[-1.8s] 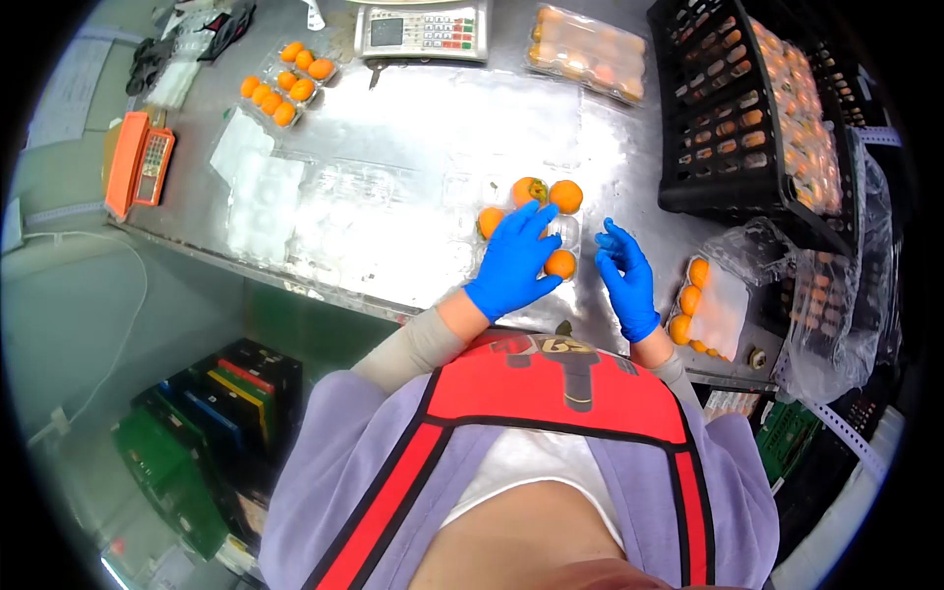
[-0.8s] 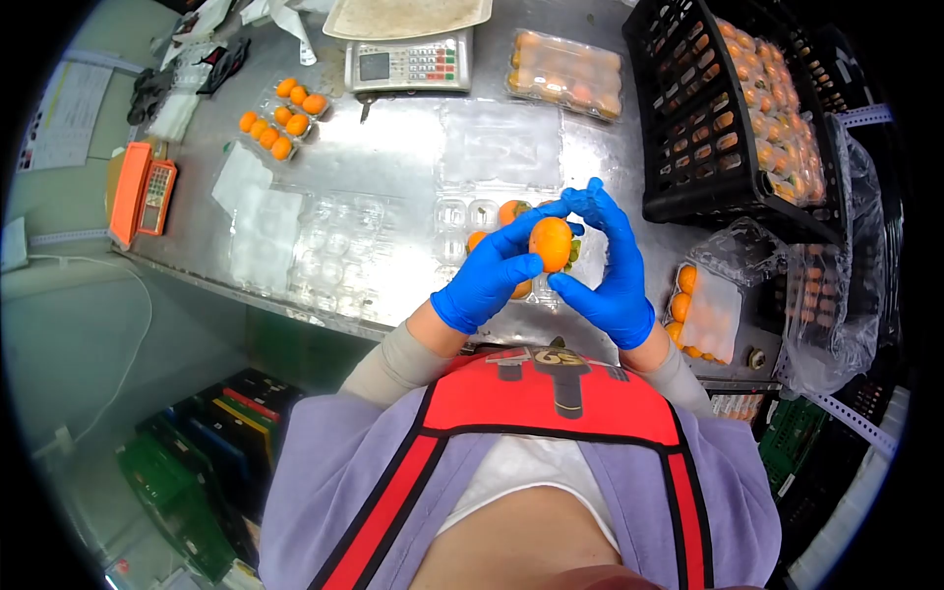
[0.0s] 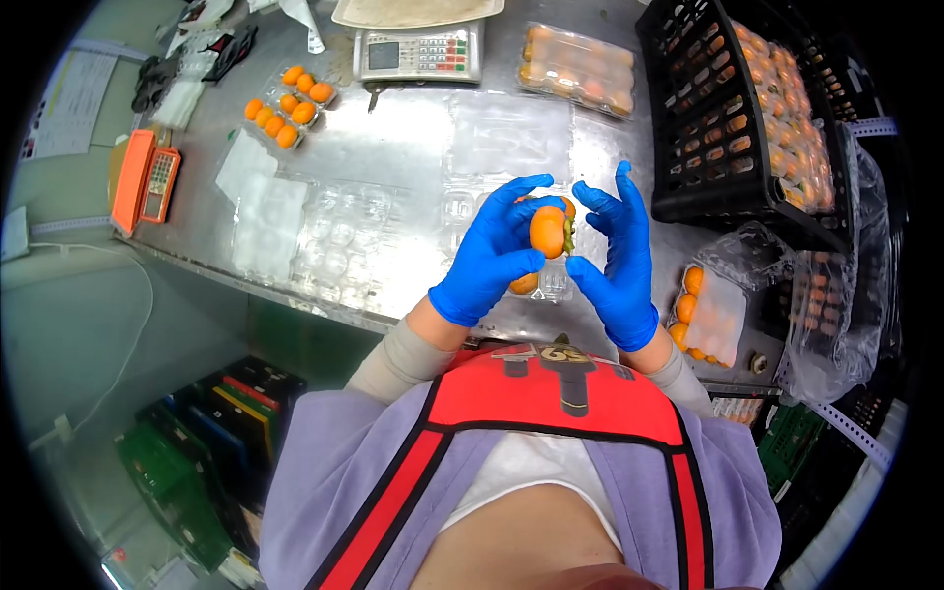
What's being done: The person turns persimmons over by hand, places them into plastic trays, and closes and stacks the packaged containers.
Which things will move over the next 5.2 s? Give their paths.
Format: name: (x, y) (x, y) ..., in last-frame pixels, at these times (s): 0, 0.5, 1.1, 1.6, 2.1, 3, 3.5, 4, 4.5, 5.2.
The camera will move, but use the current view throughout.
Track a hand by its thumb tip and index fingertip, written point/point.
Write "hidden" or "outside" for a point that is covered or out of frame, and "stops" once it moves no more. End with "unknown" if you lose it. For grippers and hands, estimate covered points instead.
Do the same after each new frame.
orange persimmon: (549, 232) (566, 229) (518, 198) (542, 210) (447, 155) (260, 93) (260, 95) (268, 89) stops
small yellowish persimmon: (524, 282) (524, 282) (524, 282) (524, 282) (524, 282) (524, 282) (524, 282) (524, 282) (524, 282) (533, 262)
left hand: (546, 258)/(537, 180) (551, 259)/(529, 166) (533, 226)/(500, 144) (544, 231)/(537, 153) (458, 171)/(423, 117) (272, 91)/(247, 89) (268, 94)/(249, 89) (352, 95)/(334, 75) (514, 294)/(515, 269) (532, 284)/(529, 243)
right hand: (568, 261)/(619, 173) (559, 258)/(611, 176) (554, 254)/(604, 174) (541, 227)/(582, 159) (560, 200)/(574, 150) (582, 184)/(581, 158) (589, 182)/(593, 158) (607, 227)/(609, 204) (580, 273)/(583, 246) (589, 251)/(592, 219)

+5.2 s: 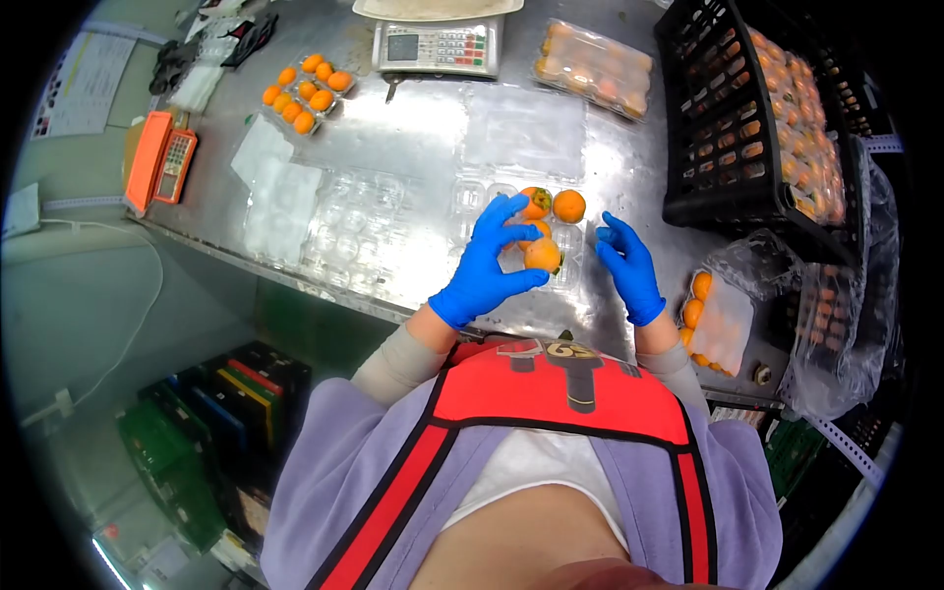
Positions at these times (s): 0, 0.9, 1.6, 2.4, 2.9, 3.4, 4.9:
small yellowish persimmon: (541, 257) (561, 222) (471, 199) (511, 210) (514, 214) (516, 209) (337, 176)
left hand: (539, 278)/(538, 237) (542, 241)/(536, 180) (446, 202)/(467, 176) (507, 221)/(515, 192) (518, 236)/(511, 187) (529, 240)/(504, 190) (343, 177)/(317, 176)
right hand: (599, 250)/(603, 217) (558, 246)/(586, 178) (544, 241)/(559, 174) (518, 223)/(518, 172) (535, 206)/(522, 159) (541, 198)/(521, 165) (605, 249)/(603, 232)

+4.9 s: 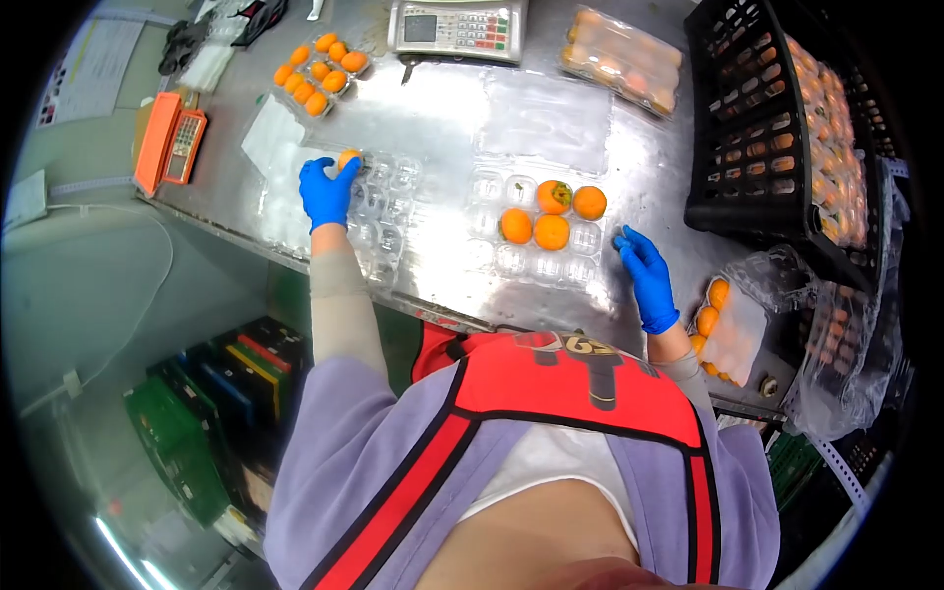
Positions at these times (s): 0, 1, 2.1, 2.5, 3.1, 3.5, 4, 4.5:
open clear clamshell with a few persimmons: (537, 211) (537, 211) (537, 211) (537, 211) (537, 211) (535, 207) (515, 228) (519, 241)
white padding sheet: (736, 333) (736, 333) (768, 275) (756, 280) (765, 289) stops
left hand: (356, 161)/(329, 160) (504, 225)/(498, 193) (512, 238)/(509, 208) (505, 232)/(498, 203) (498, 228)/(484, 192) (481, 232)/(455, 195) (463, 240)/(439, 211) (467, 253)/(445, 218)
right hand: (624, 250)/(623, 231) (667, 317)/(684, 296) (792, 275)/(801, 262) (777, 277)/(789, 259) (788, 309)/(814, 299) (795, 323)/(818, 315) (595, 271)/(601, 247) (670, 124)/(669, 123)

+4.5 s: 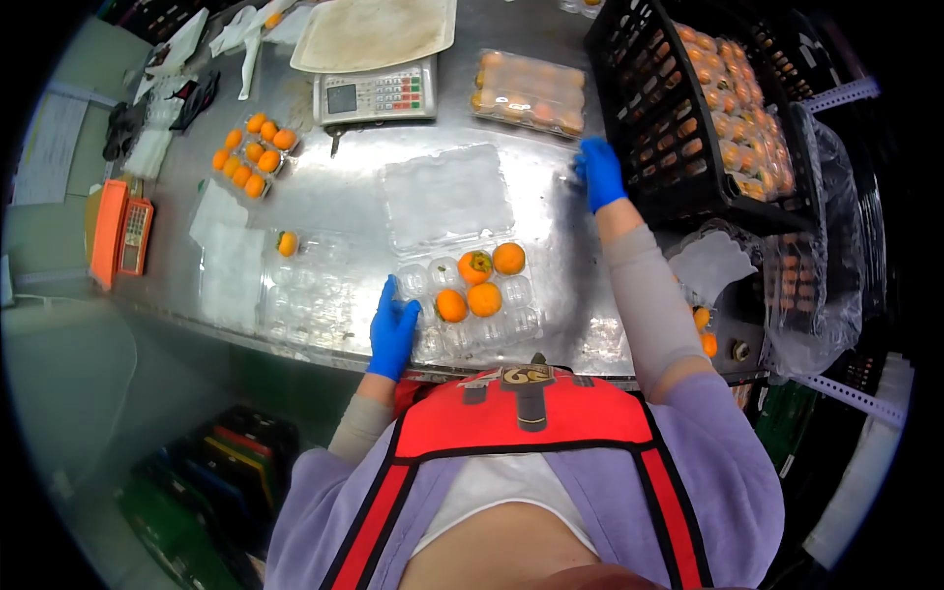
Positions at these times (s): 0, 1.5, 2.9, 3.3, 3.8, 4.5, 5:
open clear clamshell with a few persimmons: (463, 285) (549, 288) (548, 287) (542, 285) (494, 267) (455, 243) (451, 238)
clear clamshell with eight persimmons: (702, 313) (702, 313) (702, 313) (702, 313) (681, 308) (677, 310) (667, 301)
closed pack of persimmons: (528, 93) (512, 94) (577, 35) (577, 35) (577, 35) hidden hidden
left hand: (417, 306)/(391, 278) (489, 295)/(482, 257) (489, 293)/(484, 259) (485, 289)/(480, 260) (436, 270)/(434, 246) (400, 249)/(394, 232) (395, 246)/(390, 232)
right hand: (582, 142)/(581, 142) (547, 114)/(537, 116) (626, 241)/(626, 224) (707, 360)/(724, 353) (700, 344)/(710, 340) (706, 350)/(691, 351) (694, 332)/(689, 329)

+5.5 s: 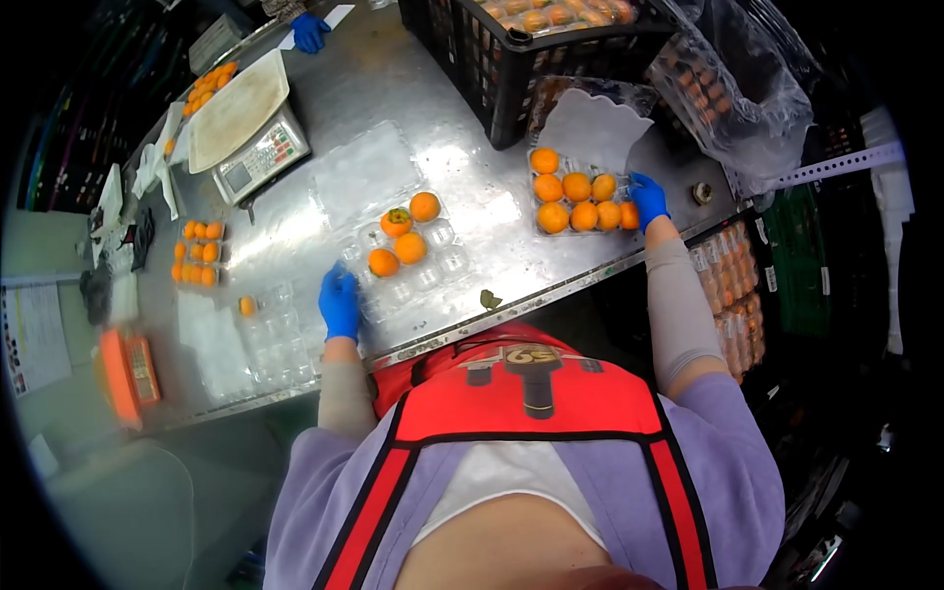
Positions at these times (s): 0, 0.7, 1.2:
clear clamshell with eight persimmons: (586, 183) (542, 224) (532, 218)
left hand: (348, 276)/(341, 266) (350, 276)/(335, 265) (400, 274)/(379, 243)
right hand: (628, 188)/(628, 173) (593, 204)/(591, 189) (502, 218)/(490, 200)

